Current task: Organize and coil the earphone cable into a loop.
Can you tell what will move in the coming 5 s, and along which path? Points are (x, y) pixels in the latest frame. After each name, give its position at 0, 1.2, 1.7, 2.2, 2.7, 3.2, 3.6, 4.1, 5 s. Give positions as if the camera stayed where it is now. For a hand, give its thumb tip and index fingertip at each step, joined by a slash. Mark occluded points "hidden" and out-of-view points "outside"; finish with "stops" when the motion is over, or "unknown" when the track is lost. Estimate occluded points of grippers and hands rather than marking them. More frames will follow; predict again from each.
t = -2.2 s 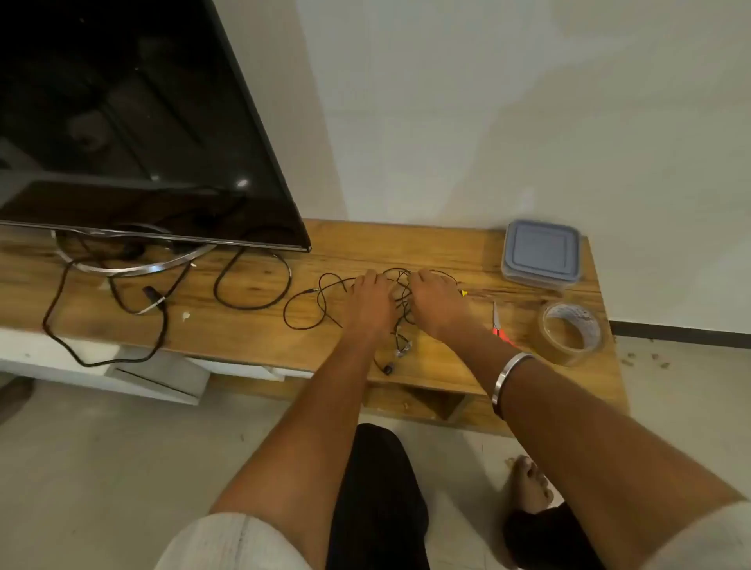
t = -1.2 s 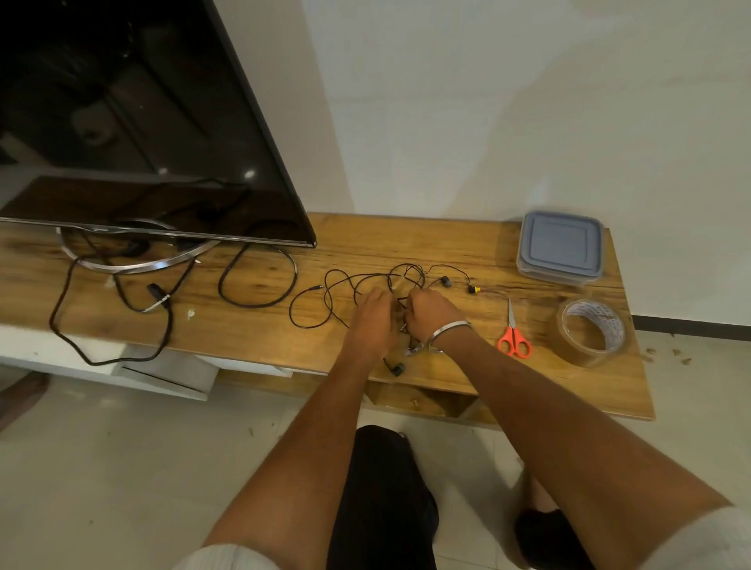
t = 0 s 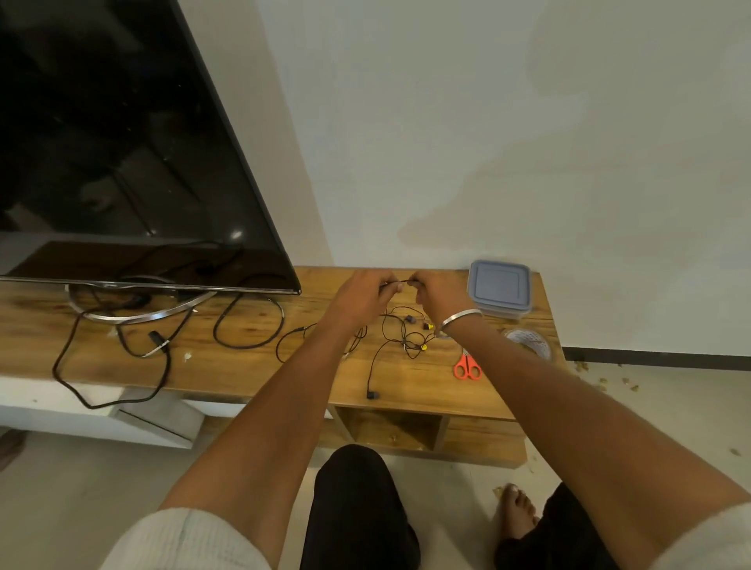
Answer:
black earphone cable: (401, 306) (412, 310) (413, 312) (408, 315) (418, 306) (396, 306) (390, 314) (409, 309) (423, 297)
left hand: (400, 282)/(399, 289) (392, 283)/(392, 288) (383, 287)/(385, 294) (401, 283)/(402, 290) (374, 277)/(373, 286) (387, 256)/(393, 261) (382, 278)/(395, 273) (395, 277)/(398, 291) (410, 265)/(407, 279)
right hand: (416, 281)/(411, 280) (443, 302)/(433, 281) (460, 286)/(445, 279) (412, 285)/(405, 284) (482, 283)/(472, 277) (416, 292)/(405, 252) (380, 299)/(387, 294) (429, 275)/(425, 277) (458, 268)/(443, 265)

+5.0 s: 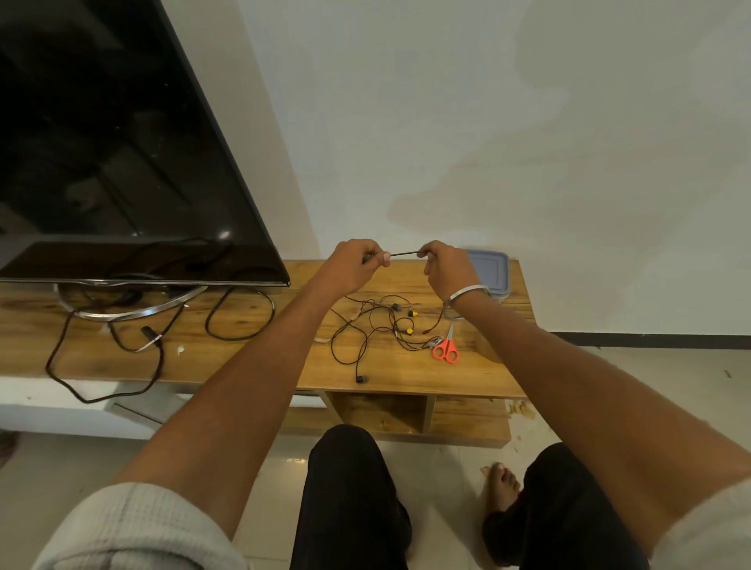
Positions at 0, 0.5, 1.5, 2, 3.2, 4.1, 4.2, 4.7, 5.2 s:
black earphone cable: (404, 282) (399, 291) (404, 293) (411, 288) (404, 298) (404, 300) (405, 300) (419, 289) (416, 307)
left hand: (390, 253)/(389, 265) (396, 260)/(393, 270) (405, 259)/(399, 272) (389, 262)/(381, 272) (400, 272)/(396, 281) (402, 278)/(398, 288) (401, 278)/(398, 288) (389, 275)/(387, 276) (403, 279)/(399, 277)
right hand: (436, 255)/(422, 252) (397, 264)/(393, 256) (413, 268)/(404, 270) (447, 262)/(436, 259) (410, 277)/(404, 261) (407, 279)/(405, 277) (409, 276)/(408, 280) (452, 261)/(447, 263) (422, 274)/(415, 276)

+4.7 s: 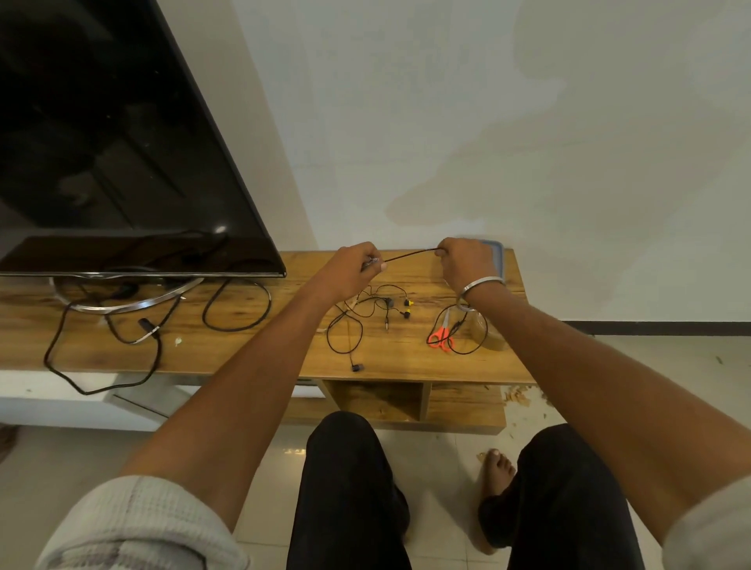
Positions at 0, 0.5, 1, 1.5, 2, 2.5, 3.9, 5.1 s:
black earphone cable: (413, 276) (411, 295) (416, 293) (413, 290) (410, 288) (408, 297) (408, 289) (401, 295)
left hand: (383, 263)/(381, 264) (397, 266)/(393, 265) (401, 265)/(394, 258) (391, 270)/(390, 273) (389, 275)/(388, 281) (394, 272)/(396, 279) (384, 280)/(383, 289) (390, 290)/(389, 308)
right hand: (445, 249)/(441, 251) (416, 261)/(410, 264) (405, 273)/(406, 279) (426, 279)/(416, 261) (423, 262)/(417, 270) (405, 278)/(409, 247) (423, 266)/(421, 271) (406, 272)/(403, 277)

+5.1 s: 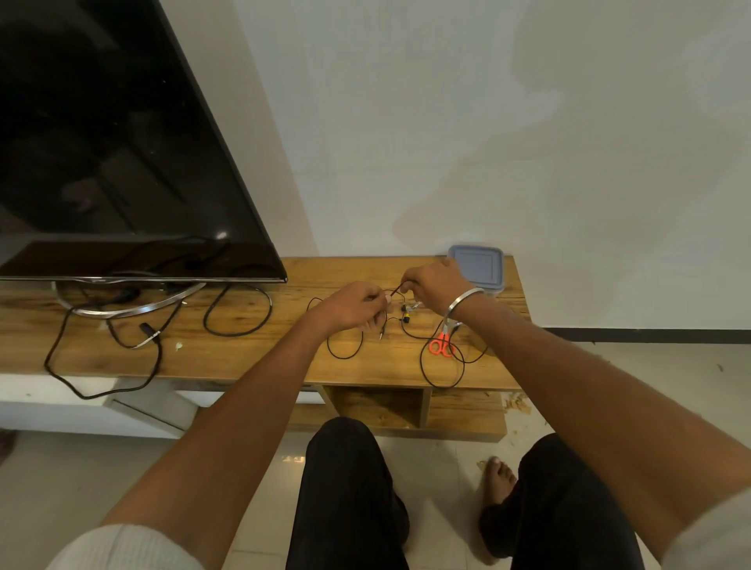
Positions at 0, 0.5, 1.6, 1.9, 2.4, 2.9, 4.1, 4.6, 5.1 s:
black earphone cable: (401, 301) (402, 301) (385, 306) (392, 307) (397, 310) (390, 315) (375, 290) (381, 303) (388, 308)
left hand: (390, 296)/(390, 314) (397, 278)/(408, 290) (386, 283)/(395, 288) (385, 294)/(391, 300) (395, 306)/(401, 314) (395, 305)/(401, 318) (371, 261)/(385, 263) (383, 295)/(391, 298) (387, 307)/(396, 313)
right hand: (406, 278)/(404, 283) (418, 283)/(415, 294) (387, 312)/(384, 325) (393, 305)/(394, 313) (400, 295)/(399, 301) (404, 291)/(403, 282) (392, 316)/(393, 337) (390, 308)/(388, 323) (403, 294)/(401, 304)

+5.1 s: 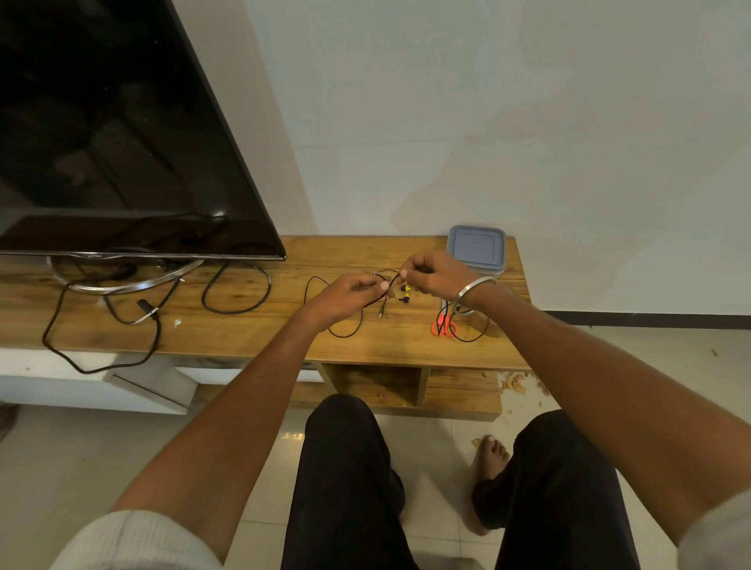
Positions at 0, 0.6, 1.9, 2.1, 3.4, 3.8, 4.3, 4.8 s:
black earphone cable: (388, 286) (390, 296) (381, 283) (382, 285) (388, 279) (384, 263) (382, 279) (381, 297)
left hand: (388, 284)/(396, 291) (399, 278)/(404, 291) (388, 280)/(394, 288) (389, 285)/(393, 293) (384, 257)/(391, 269) (381, 238)/(393, 248) (387, 276)/(397, 282) (385, 301)/(388, 319)
right hand: (404, 271)/(402, 281) (415, 268)/(408, 273) (391, 293)/(383, 302) (394, 287)/(390, 300) (411, 281)/(405, 294) (392, 297)/(384, 308) (388, 300)/(381, 310) (394, 297)/(393, 307)

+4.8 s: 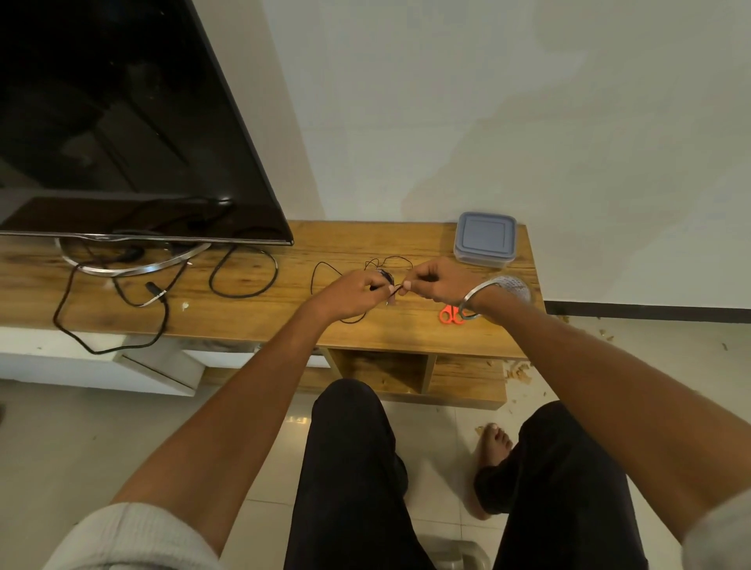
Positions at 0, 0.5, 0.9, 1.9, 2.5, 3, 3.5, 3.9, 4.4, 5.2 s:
black earphone cable: (390, 283) (386, 306) (392, 296) (385, 289) (386, 290) (387, 290) (382, 286) (400, 293) (431, 294) (421, 266)
left hand: (393, 287)/(396, 305) (400, 288)/(391, 309) (393, 265)/(382, 286) (382, 261)/(375, 282) (385, 263)/(379, 284) (384, 263)/(376, 281) (371, 256)/(373, 275) (379, 265)/(389, 279) (413, 275)/(417, 292) (406, 253)/(407, 261)
right hand: (403, 283)/(402, 293) (407, 275)/(408, 282) (407, 280)/(403, 288) (392, 293)/(390, 291) (399, 299)/(392, 284) (398, 292)/(383, 273) (401, 300)/(386, 273) (416, 297)/(403, 275) (438, 281)/(430, 274) (434, 254)/(430, 253)

